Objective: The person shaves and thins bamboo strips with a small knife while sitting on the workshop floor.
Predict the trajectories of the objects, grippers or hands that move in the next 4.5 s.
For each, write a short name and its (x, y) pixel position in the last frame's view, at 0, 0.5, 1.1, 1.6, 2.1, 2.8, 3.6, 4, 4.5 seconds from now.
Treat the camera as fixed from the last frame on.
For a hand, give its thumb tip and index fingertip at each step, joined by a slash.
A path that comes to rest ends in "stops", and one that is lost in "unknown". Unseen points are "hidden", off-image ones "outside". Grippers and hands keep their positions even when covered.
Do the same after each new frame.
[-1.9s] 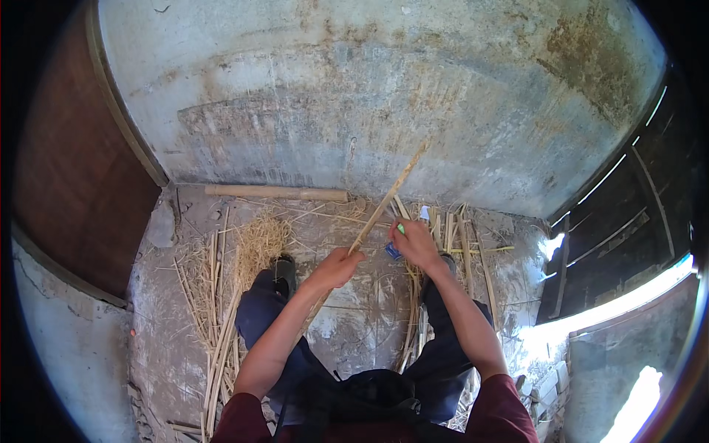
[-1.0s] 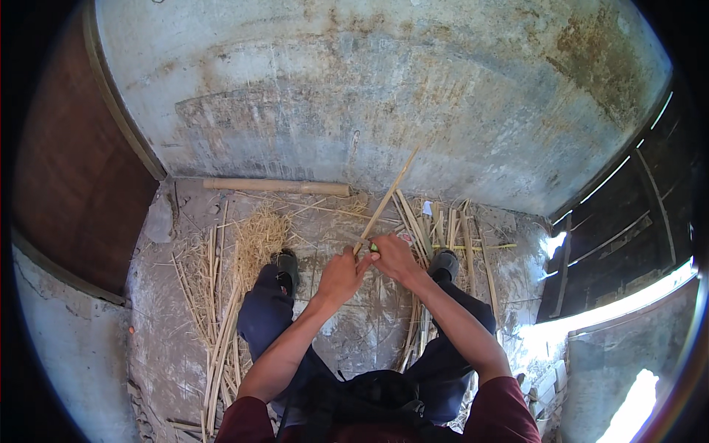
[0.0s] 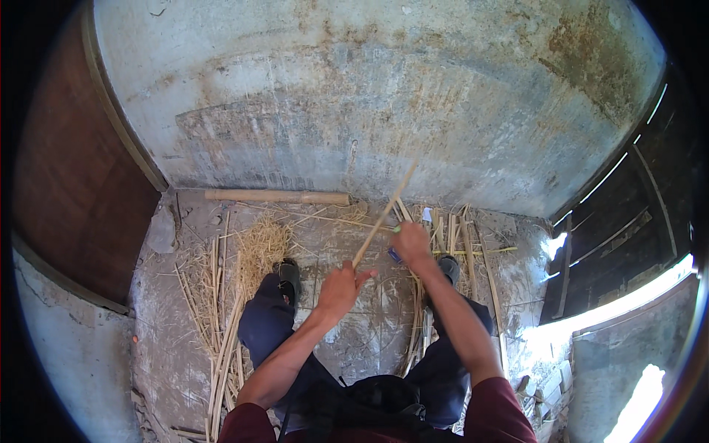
long pale bamboo strip: (372, 234) (380, 248) (365, 236) (364, 237) (365, 234) (365, 239) (370, 255) (363, 262) (343, 260)
small green-handled knife: (389, 229) (426, 210) (361, 261) (361, 260) (363, 250) (385, 226) (413, 206) (410, 213) (435, 210)
left hand: (374, 270)/(348, 274) (375, 284)/(350, 286) (354, 272)/(343, 276) (347, 274)/(342, 276) (350, 271)/(343, 272) (354, 272)/(343, 273) (349, 296)/(339, 296) (341, 305)/(331, 307) (328, 308)/(315, 313)
right hand: (396, 235)/(399, 234) (430, 219)/(432, 219) (369, 268)/(372, 268) (368, 264)/(371, 264) (371, 257)/(373, 254) (394, 232)/(394, 229) (425, 217)/(425, 214) (423, 220)/(425, 220) (433, 212)/(440, 207)

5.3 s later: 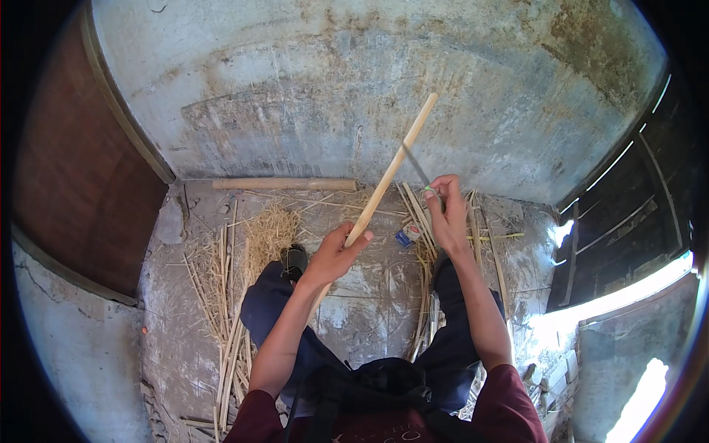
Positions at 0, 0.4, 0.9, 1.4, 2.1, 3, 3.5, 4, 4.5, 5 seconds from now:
small green-handled knife: (422, 177) (378, 218) (363, 227) (364, 226) (365, 223) (361, 235) (358, 236) (415, 180) (371, 227) (359, 237)
left hand: (371, 234)/(362, 241) (368, 233)/(367, 244) (361, 233)/(369, 239) (366, 244)/(360, 243) (366, 245)/(351, 253) (358, 246)/(355, 252) (355, 252)/(355, 254) (351, 259)/(346, 265) (357, 251)/(352, 257) (357, 252)/(352, 247)
right hand: (430, 192)/(436, 187) (384, 226)/(390, 220) (371, 237)/(378, 232) (372, 237)/(380, 232) (373, 232)/(381, 231) (367, 243)/(377, 239) (364, 244)/(375, 242) (419, 191)/(426, 192) (377, 236)/(384, 231) (366, 246)/(376, 243)

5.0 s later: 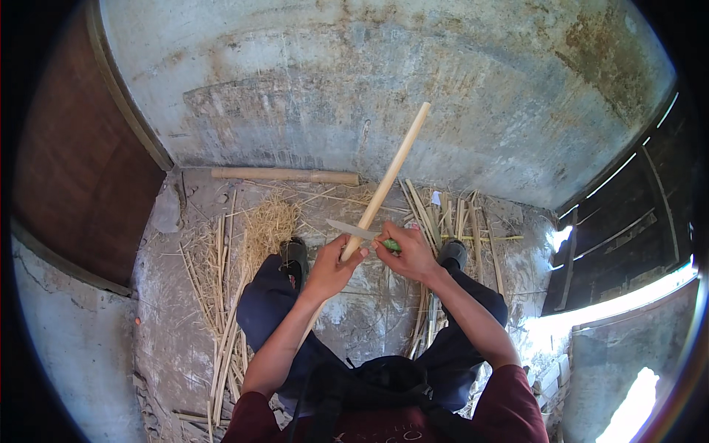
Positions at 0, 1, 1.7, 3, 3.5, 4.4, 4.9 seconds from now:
long pale bamboo strip: (373, 208) (375, 207) (377, 206) (405, 214) (408, 206) (399, 203) (391, 213)
small green-handled knife: (369, 235) (372, 231) (378, 228) (421, 216) (395, 233) (394, 211) (394, 208)
left hand: (365, 250)/(359, 244) (368, 250)/(356, 247) (369, 250)/(355, 248) (387, 261)/(379, 267) (389, 254)/(383, 250) (378, 254)/(369, 258) (374, 260)/(365, 263)
right hand: (376, 245)/(386, 242) (381, 241)/(390, 240) (387, 239)/(396, 240) (432, 221)/(425, 214) (414, 241)/(408, 228) (411, 222)/(405, 207) (412, 219)/(406, 206)

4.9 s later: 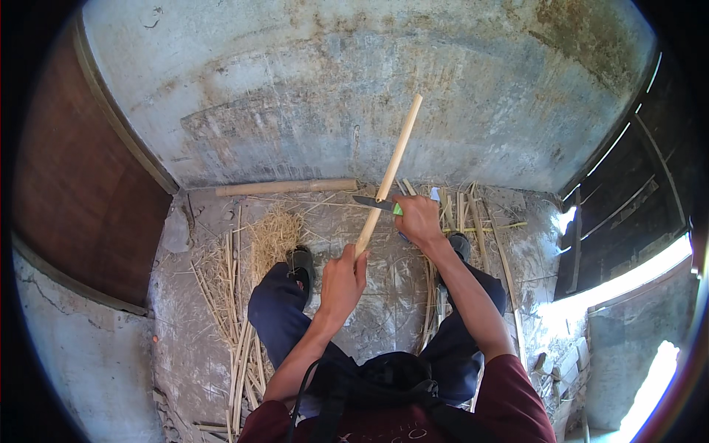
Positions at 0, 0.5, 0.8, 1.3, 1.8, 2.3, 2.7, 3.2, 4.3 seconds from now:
long pale bamboo strip: (377, 208) (374, 211) (371, 217) (372, 241) (358, 227) (370, 199) stops
small green-handled knife: (383, 205) (386, 203) (390, 197) (426, 168) (427, 170) (428, 172) (434, 171) (392, 208) (367, 236)
left hand: (364, 254)/(357, 258) (361, 262)/(352, 266) (356, 270)/(348, 273) (347, 301)/(340, 303) (341, 273)/(339, 282) (354, 237)/(359, 248) (354, 238)/(365, 245) (357, 243)/(358, 245) (360, 248)/(353, 247)
right hand: (401, 214)/(394, 202) (402, 211)/(398, 202) (407, 206)/(403, 200) (437, 183)/(436, 181) (425, 197)/(431, 195) (431, 181)/(438, 170) (431, 186)/(418, 184) (397, 217)/(392, 219) (376, 239)/(371, 230)

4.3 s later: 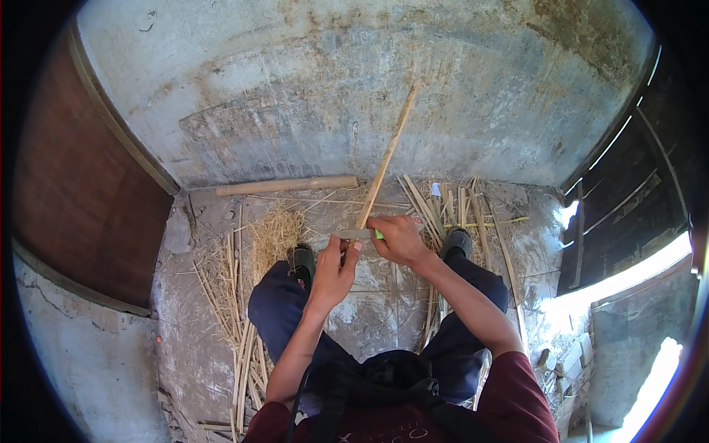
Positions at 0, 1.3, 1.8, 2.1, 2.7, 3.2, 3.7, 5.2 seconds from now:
long pale bamboo strip: (371, 197) (367, 209) (362, 205) (360, 205) (362, 203) (361, 204) (363, 220) (366, 248)
small green-handled knife: (364, 234) (376, 205) (357, 233) (353, 232) (356, 228) (359, 226) (381, 204) (406, 188)
left hand: (358, 246)/(350, 245) (355, 260)/(350, 263) (352, 253)/(348, 255) (351, 255)/(345, 257) (353, 253)/(346, 254) (352, 251)/(346, 255) (353, 265)/(347, 267) (347, 301)/(340, 301)
right hand: (374, 236)/(369, 228) (386, 212)/(383, 206) (369, 235)/(366, 231) (367, 235)/(366, 232) (371, 231)/(370, 226) (372, 228)/(372, 224) (394, 209)/(395, 210) (414, 196)/(415, 195)

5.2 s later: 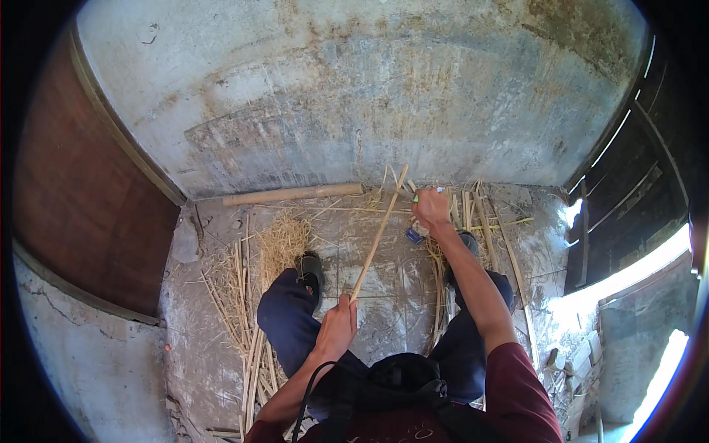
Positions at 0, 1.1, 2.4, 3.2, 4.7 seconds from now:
long pale bamboo strip: (372, 253) (351, 257) (377, 226) (377, 229) (380, 222)
small green-handled knife: (410, 193) (441, 186) (391, 232) (376, 244) (381, 239)
left hand: (355, 305)/(348, 305) (341, 296)/(343, 302) (375, 254)/(371, 260) (368, 260)/(372, 264) (367, 262)/(360, 266)
right hand: (419, 201)/(420, 199) (435, 188)/(444, 183) (399, 241)/(404, 233) (385, 254)/(390, 248) (391, 246)/(395, 244)

